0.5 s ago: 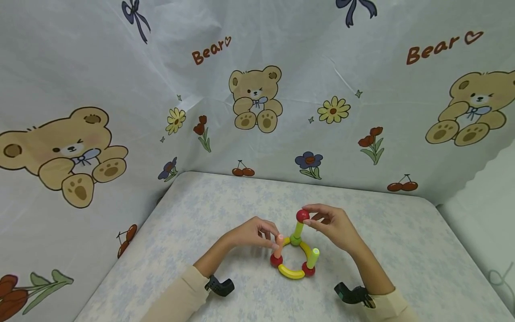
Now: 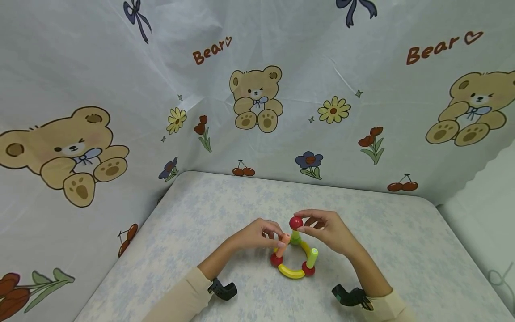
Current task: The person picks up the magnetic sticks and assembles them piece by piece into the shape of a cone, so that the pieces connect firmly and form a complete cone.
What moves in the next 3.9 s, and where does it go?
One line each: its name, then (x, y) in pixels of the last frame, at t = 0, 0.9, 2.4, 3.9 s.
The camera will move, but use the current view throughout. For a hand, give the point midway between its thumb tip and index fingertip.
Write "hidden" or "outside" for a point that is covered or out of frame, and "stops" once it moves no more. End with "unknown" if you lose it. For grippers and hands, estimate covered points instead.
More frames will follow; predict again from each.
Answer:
red magnetic ball: (296, 223) (293, 228) (295, 229) (299, 233)
left hand: (288, 245) (289, 243) (294, 233) (298, 238)
right hand: (300, 224) (298, 230) (309, 253) (305, 251)

